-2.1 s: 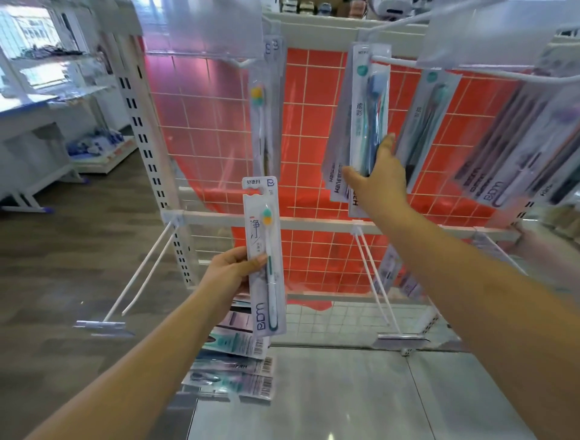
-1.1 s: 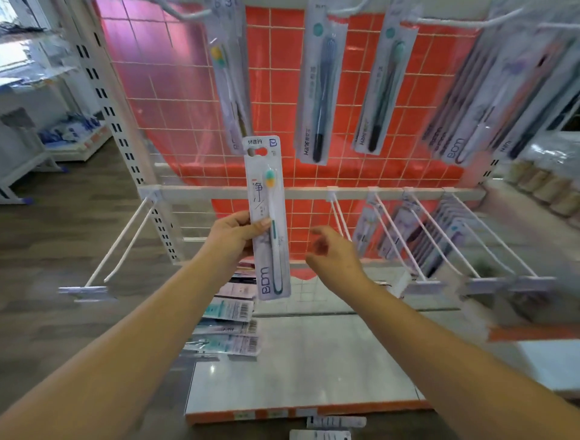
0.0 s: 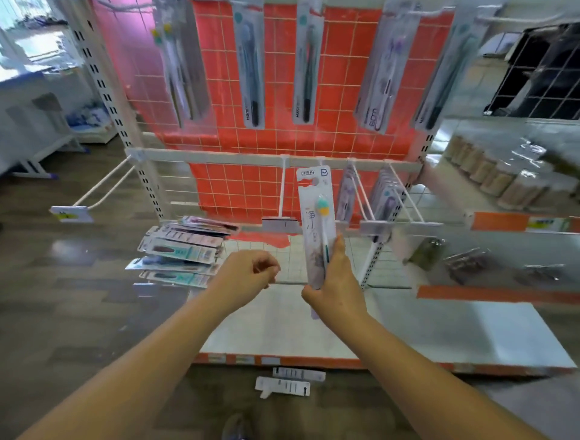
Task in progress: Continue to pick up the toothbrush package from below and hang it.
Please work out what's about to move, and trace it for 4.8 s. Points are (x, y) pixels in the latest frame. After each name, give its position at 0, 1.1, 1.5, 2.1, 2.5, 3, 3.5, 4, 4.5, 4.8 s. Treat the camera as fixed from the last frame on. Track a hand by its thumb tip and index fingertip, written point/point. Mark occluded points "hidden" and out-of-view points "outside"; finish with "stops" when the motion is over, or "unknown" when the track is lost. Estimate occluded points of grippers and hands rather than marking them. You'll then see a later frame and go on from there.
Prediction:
BDM green-accent toothbrush package: (318, 234) (327, 277) (326, 294) (316, 285) (313, 280) (317, 278) (319, 274) (336, 268) (333, 251) (332, 240)
left hand: (276, 266)/(280, 270) (288, 307)/(289, 307) (294, 307)/(294, 307) (291, 291)/(293, 291) (293, 283)/(293, 283) (295, 283)/(296, 282) (296, 284)/(296, 284) (305, 280)/(306, 279) (300, 277)/(301, 277) (299, 276)/(299, 276)
right hand: (304, 284)/(331, 231) (311, 312)/(343, 273) (313, 314)/(337, 285) (304, 303)/(326, 277) (303, 297)/(320, 271) (302, 295)/(325, 270) (307, 288)/(330, 272) (322, 283)/(345, 263) unknown

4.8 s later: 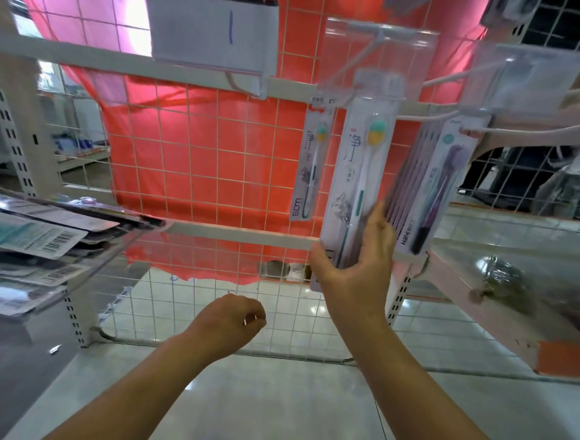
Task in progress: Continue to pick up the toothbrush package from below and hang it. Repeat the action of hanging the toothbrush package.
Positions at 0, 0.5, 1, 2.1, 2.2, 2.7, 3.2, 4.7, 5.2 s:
BDM green-accent toothbrush package: (357, 181) (350, 179) (349, 190) (300, 165) stops
Hane pink toothbrush package: (27, 238) (27, 238) (27, 238) (27, 238) (27, 238) (27, 238) (27, 238) outside outside
left hand: (266, 312)/(268, 314) (267, 313)/(270, 314) (269, 314)/(272, 316) (246, 260)/(246, 265) (238, 246)/(238, 250) (117, 218)/(121, 219) outside outside outside
right hand: (311, 245)/(373, 198) (306, 250)/(372, 207) (298, 252)/(364, 201) (287, 223)/(330, 196) (277, 237)/(297, 204) (156, 224)/(161, 194) outside/(20, 197) outside (5, 224)/outside

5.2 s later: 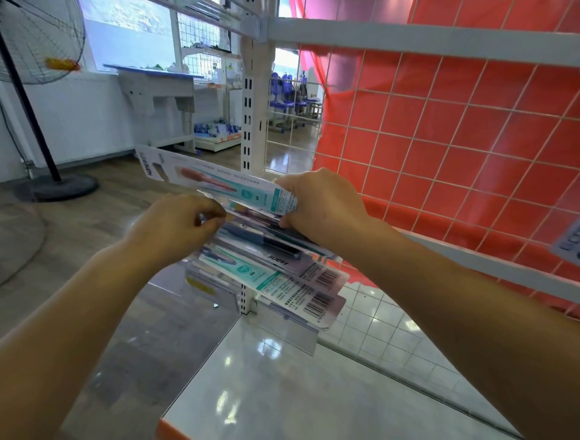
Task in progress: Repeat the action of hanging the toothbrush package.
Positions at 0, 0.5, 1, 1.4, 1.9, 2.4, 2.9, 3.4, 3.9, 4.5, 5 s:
Hane pink toothbrush package: (227, 184) (286, 112) (463, 138) (579, 152) (573, 233) outside outside outside outside outside outside
BDM purple-accent toothbrush package: hidden (285, 176) (408, 219) (476, 223) (481, 219) (537, 254) outside outside outside outside outside
left hand: (223, 214)/(228, 209) (317, 220)/(319, 213) (436, 295)/(449, 240) (536, 311)/(531, 234) (541, 318)/(502, 243) outside/(555, 279) outside outside outside outside outside
right hand: (282, 213)/(265, 187) (318, 205)/(325, 165) (429, 248)/(472, 204) (513, 252)/outside (569, 273)/(523, 267) (572, 320)/outside outside outside outside outside outside

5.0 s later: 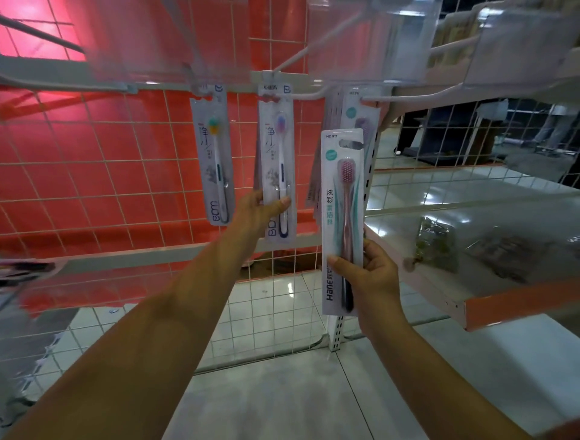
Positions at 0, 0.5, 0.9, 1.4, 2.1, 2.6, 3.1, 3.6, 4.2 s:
Hane pink toothbrush package: (343, 223) (330, 242) (313, 258) (259, 280) hidden outside (88, 330) (116, 316) (102, 247)
left hand: (291, 197)/(288, 192) (266, 283)/(261, 288) (251, 281)/(254, 280) (172, 294)/(183, 267) unknown
right hand: (330, 251)/(343, 234) (317, 270)/(331, 255) (302, 294)/(311, 274) (232, 369)/(244, 343) unknown

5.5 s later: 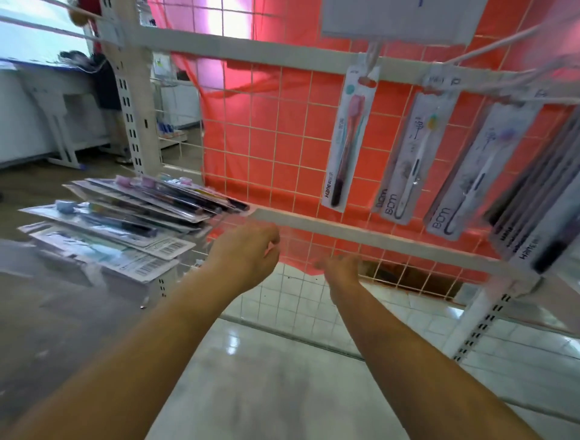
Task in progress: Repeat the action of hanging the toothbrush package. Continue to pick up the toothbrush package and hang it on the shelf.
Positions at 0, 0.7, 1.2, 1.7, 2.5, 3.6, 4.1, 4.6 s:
Hane pink toothbrush package: (210, 195) (210, 195) (210, 195) (210, 195) (205, 196) (219, 163) (267, 200) (295, 216)
BDM yellow-accent toothbrush package: hidden hidden hidden hidden hidden (141, 121) (204, 149) (219, 195)
left hand: (279, 239)/(280, 234) (160, 178)/(164, 170) (81, 189)/(82, 187) (97, 180)/(100, 180) (95, 184)/(100, 183) (189, 183)/(197, 193) (239, 195)/(259, 183) (236, 201)/(242, 192)
right hand: (311, 263)/(333, 256) (207, 209)/(198, 196) (201, 192)/(190, 180) (184, 197)/(190, 166) (191, 202)/(182, 183) (197, 192)/(195, 162) (244, 208)/(248, 194) (277, 219)/(279, 199)

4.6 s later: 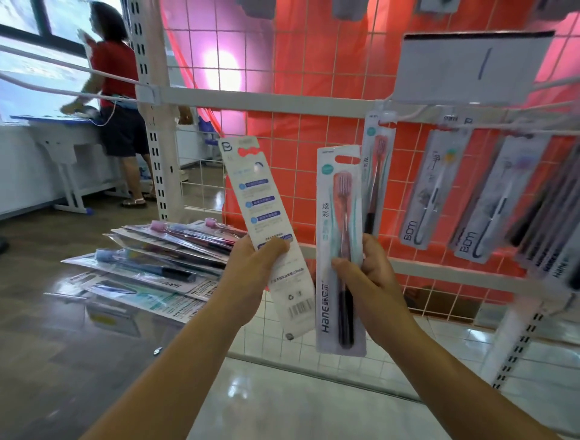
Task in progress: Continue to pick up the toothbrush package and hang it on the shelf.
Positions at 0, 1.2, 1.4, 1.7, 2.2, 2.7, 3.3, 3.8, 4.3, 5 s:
Hane pink toothbrush package: (340, 250) (359, 249) (363, 251) (369, 251) (366, 195) (371, 190) (365, 183) (365, 183) (365, 183) hidden
BDM yellow-accent toothbrush package: (269, 236) (299, 233) (302, 233) (305, 232) (312, 237) (318, 240) (300, 244) (263, 185) hidden hidden
left hand: (284, 240)/(292, 232) (313, 259)/(298, 237) (319, 262)/(301, 236) (321, 252)/(307, 233) (327, 251)/(312, 235) (331, 252)/(317, 239) (313, 256)/(296, 243) (284, 207)/(260, 194) unknown
right hand: (329, 255)/(332, 237) (337, 267)/(350, 237) (345, 268)/(358, 238) (354, 269)/(367, 237) (364, 213)/(370, 189) (374, 191)/(368, 198) (330, 295)/(328, 291) (311, 233)/(303, 220) outside unknown

